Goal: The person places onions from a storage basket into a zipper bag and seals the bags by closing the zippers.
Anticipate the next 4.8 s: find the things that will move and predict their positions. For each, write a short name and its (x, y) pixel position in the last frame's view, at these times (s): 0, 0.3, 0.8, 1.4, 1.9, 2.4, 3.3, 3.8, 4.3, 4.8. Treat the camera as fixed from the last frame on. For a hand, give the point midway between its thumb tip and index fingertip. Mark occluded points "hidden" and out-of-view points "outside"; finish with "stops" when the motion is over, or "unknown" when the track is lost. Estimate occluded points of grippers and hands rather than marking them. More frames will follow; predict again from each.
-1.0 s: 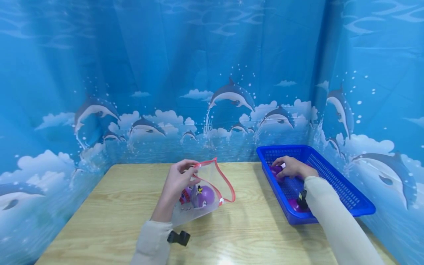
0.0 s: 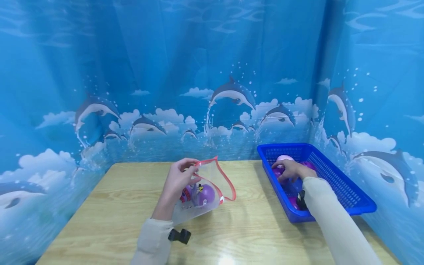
dark purple onion: (280, 172) (280, 172) (281, 174) (282, 174) (283, 166) (275, 160) (247, 159) (234, 166) (222, 175) (218, 180)
right hand: (276, 176) (276, 176) (278, 176) (279, 174) (283, 165) (274, 158) (246, 160) (233, 167) (220, 177) (216, 181)

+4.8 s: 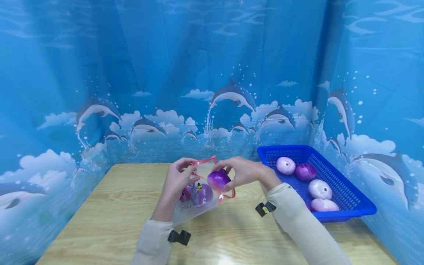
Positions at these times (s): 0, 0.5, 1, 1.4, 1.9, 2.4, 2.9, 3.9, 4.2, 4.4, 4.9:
dark purple onion: (219, 181) (211, 189) (208, 191) (202, 195) stops
bright purple onion: (300, 206) (300, 206) (300, 206) (300, 206) (300, 206) (300, 206) (300, 206) (300, 206) (301, 204) (301, 202) (298, 193)
right hand: (217, 182) (217, 186) (216, 187) (214, 192) (227, 177) (254, 170) (280, 176) (293, 202) (295, 204) (295, 203) (294, 189)

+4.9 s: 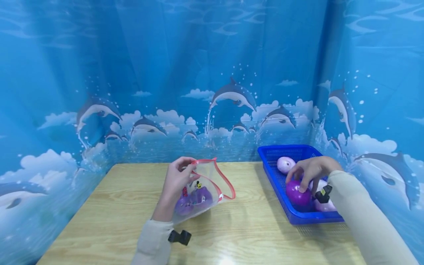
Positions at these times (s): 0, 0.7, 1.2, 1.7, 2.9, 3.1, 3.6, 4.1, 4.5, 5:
bright purple onion: (299, 193) (288, 182) (276, 179) (258, 180) (228, 180) (224, 181) (217, 192) (211, 197) (203, 201) (203, 200)
right hand: (295, 188) (284, 178) (271, 176) (255, 176) (225, 176) (221, 178) (218, 183) (220, 189) (217, 197) (225, 187)

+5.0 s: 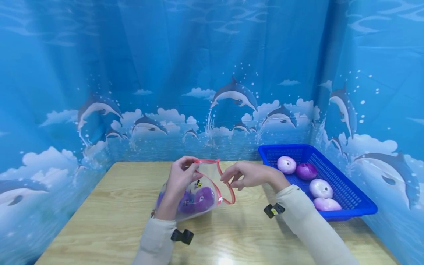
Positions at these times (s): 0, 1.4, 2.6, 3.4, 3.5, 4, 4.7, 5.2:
bright purple onion: (204, 199) (205, 199) (205, 199) (206, 199) (206, 199) (207, 201) (207, 206) (206, 208)
whitish onion: (321, 188) (321, 188) (319, 188) (314, 188) (313, 187) (311, 178) (305, 171) (289, 167)
left hand: (198, 162) (198, 162) (197, 162) (199, 163) (200, 164) (203, 166) (206, 172) (206, 175)
right hand: (226, 185) (286, 176) (314, 182) (308, 184) (308, 183) (306, 174) (297, 167) (282, 164)

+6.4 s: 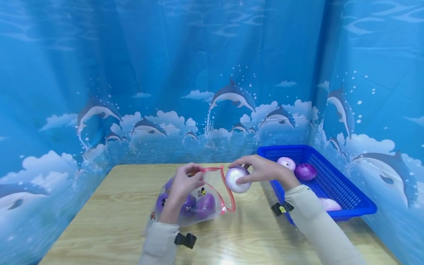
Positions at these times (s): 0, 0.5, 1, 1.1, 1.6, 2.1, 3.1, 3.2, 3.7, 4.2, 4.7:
whitish onion: (239, 180) (229, 178) (222, 180) (221, 180) (214, 185) (209, 198) (211, 203) stops
right hand: (232, 176) (224, 174) (218, 176) (218, 177) (217, 183) (214, 190) (224, 191) (225, 191) (250, 185) (285, 187) (315, 194)

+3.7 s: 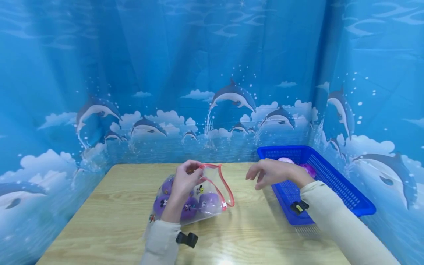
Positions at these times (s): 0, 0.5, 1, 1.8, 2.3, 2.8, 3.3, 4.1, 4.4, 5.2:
pale pink onion: (326, 206) (326, 206) (326, 206) (326, 206) (323, 205) (320, 205) (315, 201) (303, 180) (297, 176) (278, 173)
right hand: (250, 185) (285, 188) (315, 194) (317, 199) (317, 200) (313, 200) (311, 197) (296, 175) (291, 172) (272, 169)

